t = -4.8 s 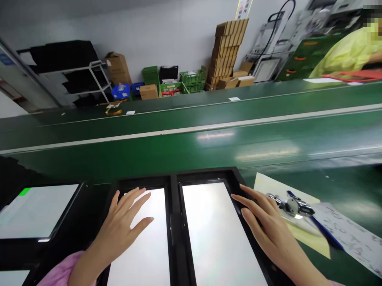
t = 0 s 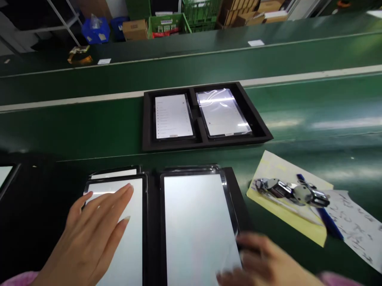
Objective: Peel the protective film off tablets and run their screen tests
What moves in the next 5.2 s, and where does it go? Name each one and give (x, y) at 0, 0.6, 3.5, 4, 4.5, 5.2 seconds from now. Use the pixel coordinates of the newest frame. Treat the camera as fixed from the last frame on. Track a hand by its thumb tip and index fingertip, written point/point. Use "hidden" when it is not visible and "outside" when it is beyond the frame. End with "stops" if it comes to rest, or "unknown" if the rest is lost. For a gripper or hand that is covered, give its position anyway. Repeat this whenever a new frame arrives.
clear protective film: (200, 230) (194, 165) (202, 232) stops
clear protective film: (113, 234) (113, 234) hidden hidden outside (87, 260)
left hand: (120, 223)/(133, 195) outside unknown
right hand: (226, 271)/(217, 273) (217, 160)/(221, 161) unknown

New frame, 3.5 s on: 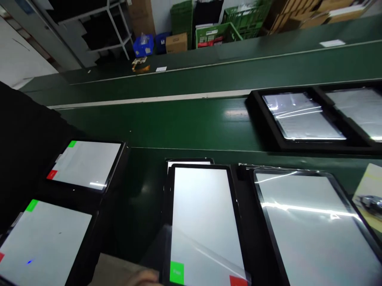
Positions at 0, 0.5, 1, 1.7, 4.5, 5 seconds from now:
clear protective film: hidden hidden outside (196, 241) (223, 246) (223, 246)

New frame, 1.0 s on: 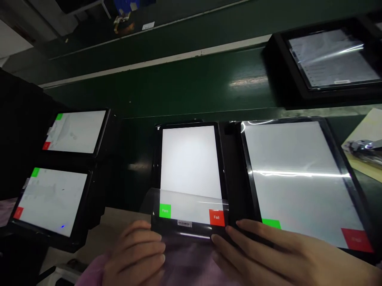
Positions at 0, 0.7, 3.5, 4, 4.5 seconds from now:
clear protective film: (186, 218) (177, 182) (198, 179) stops
left hand: (158, 254)/(162, 259) (137, 146)/(139, 148) (149, 198)/(157, 186) (159, 217)/(163, 195) (168, 231)/(163, 199)

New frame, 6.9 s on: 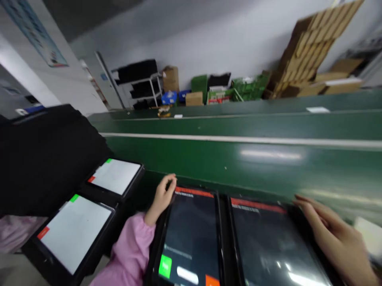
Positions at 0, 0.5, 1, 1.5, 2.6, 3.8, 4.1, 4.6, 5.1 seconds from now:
black foam tray with two tablets: (227, 246) (227, 246) (227, 246) (227, 246) (227, 246) (227, 246) (227, 246) (229, 264) (220, 174)
clear protective film: (275, 250) (275, 250) (275, 250) (275, 250) (275, 250) (275, 250) (275, 250) (275, 250) (248, 176)
clear protective film: (191, 238) (191, 238) (191, 238) (191, 238) (191, 238) (191, 238) (191, 238) (191, 238) (197, 166)
left hand: (174, 183)/(175, 183) (160, 268)/(150, 229) (153, 232)/(151, 214) (162, 258)/(169, 207) (178, 201)/(182, 197) (198, 229)/(199, 199) (210, 236)/(208, 209) (157, 284)/(158, 226) (177, 181)/(168, 169)
right hand: (306, 217)/(296, 212) outside outside (257, 224)/(245, 215) (249, 218)/(239, 212) (299, 229)/(296, 203) (294, 233)/(295, 204) unknown

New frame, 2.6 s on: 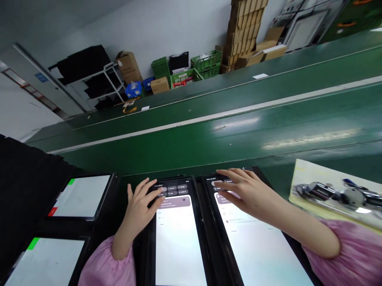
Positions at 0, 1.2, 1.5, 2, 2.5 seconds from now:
black foam tray with two tablets: (207, 237) (207, 237) (207, 237) (213, 234) (189, 157)
clear protective film: (254, 234) (254, 234) (254, 234) (254, 234) (213, 151)
clear protective film: (178, 236) (178, 236) (178, 236) (178, 236) (169, 156)
left hand: (159, 196)/(163, 191) (179, 218)/(176, 188) (193, 217)/(188, 193) (155, 284)/(144, 228) (154, 177)/(143, 167)
right hand: (221, 188)/(214, 185) (259, 183)/(254, 161) (256, 187)/(254, 162) unknown

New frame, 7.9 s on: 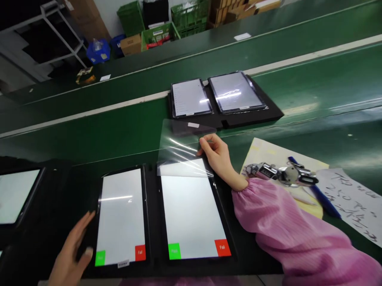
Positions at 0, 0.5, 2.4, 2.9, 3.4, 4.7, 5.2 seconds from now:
clear protective film: (186, 148) (188, 147) (205, 201) stops
clear protective film: (121, 216) (121, 216) (70, 241) (73, 206) hidden (65, 177) (60, 202)

